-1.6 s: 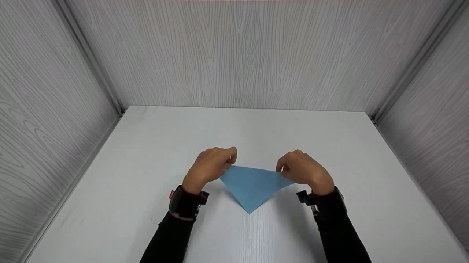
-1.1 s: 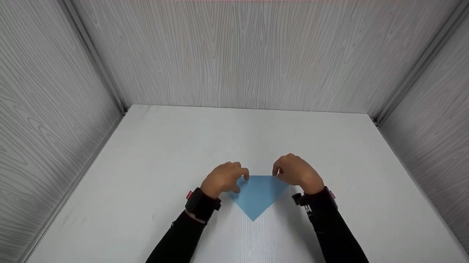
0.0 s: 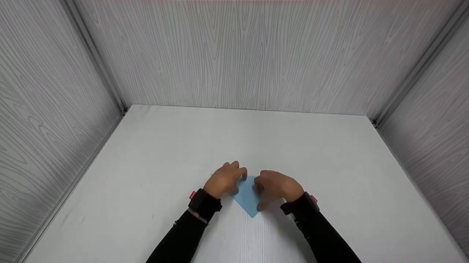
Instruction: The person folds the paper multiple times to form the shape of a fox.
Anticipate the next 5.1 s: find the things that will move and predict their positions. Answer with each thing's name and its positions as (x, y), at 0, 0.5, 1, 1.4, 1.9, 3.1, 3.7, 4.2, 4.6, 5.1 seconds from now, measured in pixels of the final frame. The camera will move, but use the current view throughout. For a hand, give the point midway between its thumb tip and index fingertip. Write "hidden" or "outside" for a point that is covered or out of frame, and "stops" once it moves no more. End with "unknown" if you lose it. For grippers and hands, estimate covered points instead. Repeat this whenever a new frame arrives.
left hand: (236, 181) (238, 185) (235, 189) (234, 190) (236, 183) (242, 178) stops
right hand: (256, 197) (255, 194) (257, 192) (257, 195) (263, 184) (260, 182) stops

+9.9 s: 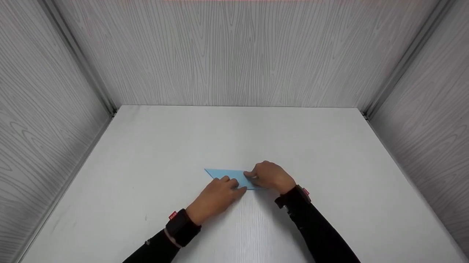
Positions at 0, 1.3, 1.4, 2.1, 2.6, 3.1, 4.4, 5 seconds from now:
left hand: (236, 188) (220, 186) (219, 186) (215, 187) (213, 188) (225, 178) (234, 179) (234, 179)

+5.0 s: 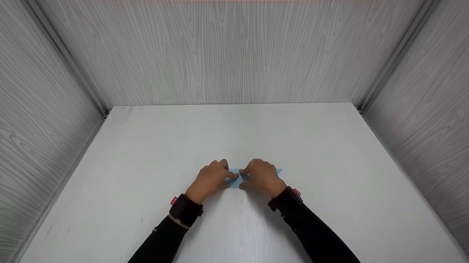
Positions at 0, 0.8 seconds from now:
right hand: (237, 175) (251, 172)

